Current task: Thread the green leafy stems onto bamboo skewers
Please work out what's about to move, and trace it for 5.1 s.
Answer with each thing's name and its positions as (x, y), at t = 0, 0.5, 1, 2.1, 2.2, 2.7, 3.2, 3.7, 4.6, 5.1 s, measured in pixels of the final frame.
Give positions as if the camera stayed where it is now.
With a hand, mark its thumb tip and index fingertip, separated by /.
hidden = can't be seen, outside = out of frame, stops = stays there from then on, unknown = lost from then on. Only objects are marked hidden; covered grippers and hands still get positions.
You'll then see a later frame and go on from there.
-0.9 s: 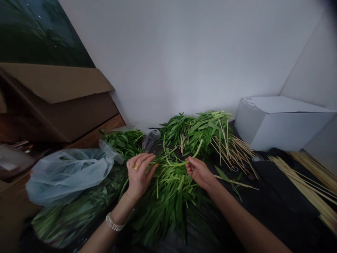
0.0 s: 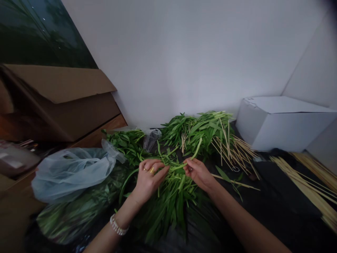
long green leafy stem: (181, 166) (180, 166) (181, 164) (178, 161) (178, 161) (186, 154) (183, 163) (177, 165) (193, 152) (177, 168)
left hand: (164, 172)/(170, 168) (155, 162)/(157, 163) (162, 165)/(161, 163) (161, 162)/(162, 164) (160, 162)/(162, 164) (131, 145)/(135, 142) (164, 164)/(173, 157) (169, 166)/(168, 167) (166, 162)/(161, 155) (172, 165)/(175, 159)
right hand: (187, 160)/(185, 163) (186, 162)/(182, 163) (187, 161)/(184, 161) (187, 160)/(184, 165) (186, 161)/(183, 165) (192, 157)/(189, 157) (184, 164)/(179, 162) (182, 165)/(177, 168) (199, 153)/(193, 156) (183, 168)/(179, 174)

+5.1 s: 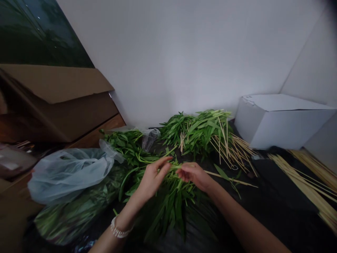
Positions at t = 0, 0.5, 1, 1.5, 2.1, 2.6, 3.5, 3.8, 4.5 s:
long green leafy stem: (175, 167) (100, 234) hidden hidden hidden hidden hidden hidden hidden
thick green leafy stem: hidden hidden (149, 158) (163, 146) (182, 163) (180, 165) (184, 162) stops
left hand: (170, 164)/(173, 159) (107, 208)/(114, 199) (143, 161)/(147, 161) (142, 154)/(145, 150) (143, 162)/(144, 154) (152, 169)/(157, 165) (123, 151)/(126, 150) (127, 154)/(127, 153) (160, 166)/(160, 165)
right hand: (181, 167)/(177, 173) (180, 170)/(175, 172) (180, 169)/(176, 171) (182, 164)/(175, 167) (185, 159)/(181, 161) (184, 162)/(179, 164) (185, 162)/(181, 161) (183, 165)/(179, 162) (184, 162)/(179, 162)

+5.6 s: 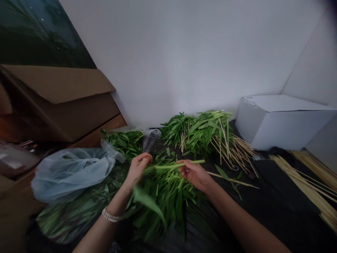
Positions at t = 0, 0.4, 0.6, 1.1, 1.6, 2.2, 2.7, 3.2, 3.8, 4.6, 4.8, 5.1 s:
thick green leafy stem: (178, 165) (183, 161) (183, 161) (184, 162) (177, 161) (184, 159) (181, 161) (178, 162) (184, 153) (180, 160) (179, 165) (175, 170)
left hand: (147, 157)/(150, 161) (135, 147)/(140, 147) (153, 152)/(155, 151) (169, 168)/(172, 165) (159, 162)/(158, 169) (154, 149)/(154, 150) (171, 165)/(174, 164) (167, 165)/(168, 166) (139, 140)/(142, 142) (157, 151)/(162, 146) (173, 165)/(176, 162) (173, 170)/(173, 170)
right hand: (185, 160)/(180, 161) (189, 156)/(184, 158) (189, 157)/(183, 158) (187, 158)/(181, 159) (185, 160)/(180, 160) (189, 156)/(185, 156) (187, 158)/(181, 158) (185, 160)/(182, 158) (193, 152)/(192, 154) (185, 160)/(185, 159) (179, 166)/(179, 164) (177, 172)/(174, 174)

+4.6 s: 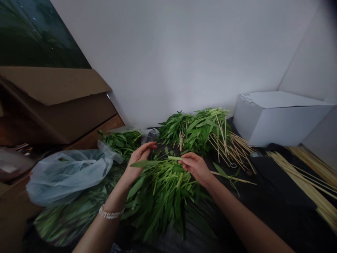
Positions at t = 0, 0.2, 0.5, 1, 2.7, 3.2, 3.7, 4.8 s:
thick green leafy stem: (176, 159) (176, 165) (172, 169) (172, 169) (154, 179) hidden hidden hidden
bamboo skewer: hidden hidden hidden hidden (223, 176) (216, 173) (211, 167) (183, 161)
green leafy sprig: hidden hidden hidden hidden hidden hidden (156, 172) (162, 156)
left hand: (153, 151)/(159, 146) (170, 165)/(173, 161) (170, 169)/(171, 170) (169, 176)/(168, 179) (148, 179)/(148, 179) unknown
right hand: (182, 159)/(182, 158) (176, 166)/(176, 163) (174, 171)/(171, 173) (174, 174)/(174, 178) (173, 176)/(172, 160) (199, 166)/(198, 167) (198, 161)/(195, 160) (187, 163)/(180, 157)

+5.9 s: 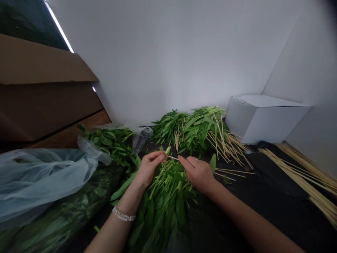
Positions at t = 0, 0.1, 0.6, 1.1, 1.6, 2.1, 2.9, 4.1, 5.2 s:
bamboo skewer: (182, 161) (182, 161) (182, 162) (181, 164) (182, 163) (182, 154) (177, 157) (177, 160) (197, 148)
green leafy sprig: (165, 155) (166, 155) (167, 156) (167, 158) (167, 156) (177, 155) (175, 159) (175, 161) (205, 153)
left hand: (166, 156)/(165, 153) (166, 156)/(165, 153) (168, 158)/(166, 155) (169, 161)/(167, 158) (170, 160)/(167, 158) (169, 162)/(169, 151) (159, 151)/(159, 149) (162, 156)/(161, 153) (162, 176)/(157, 175)
right hand: (187, 164)/(179, 157) (187, 164)/(179, 157) (186, 166)/(178, 159) (184, 168)/(176, 161) (182, 166)/(177, 162) (187, 159)/(181, 156) (187, 162)/(180, 157) (186, 164)/(178, 160) (199, 151)/(193, 152)

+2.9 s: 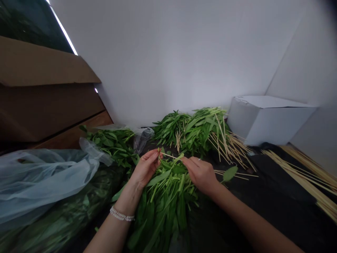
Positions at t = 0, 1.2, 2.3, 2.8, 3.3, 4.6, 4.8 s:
bamboo skewer: (178, 159) (178, 161) (198, 149) (186, 154) (178, 162) (179, 165) (179, 165)
green leafy sprig: (176, 161) (176, 163) (207, 155) (194, 169) (174, 165) stops
green leafy sprig: hidden hidden (161, 176) (159, 164) (157, 162) (166, 168) (168, 168)
left hand: (160, 153)/(160, 150) (163, 158)/(162, 154) (163, 178)/(158, 177) (156, 155)/(157, 155) (159, 156)/(158, 154) (166, 163)/(165, 160) (170, 165)/(170, 162)
right hand: (188, 164)/(181, 159) (187, 166)/(179, 162) (201, 152)/(194, 154) (191, 161)/(184, 157) (186, 166)/(179, 162) (184, 169)/(176, 165) (183, 170)/(177, 166)

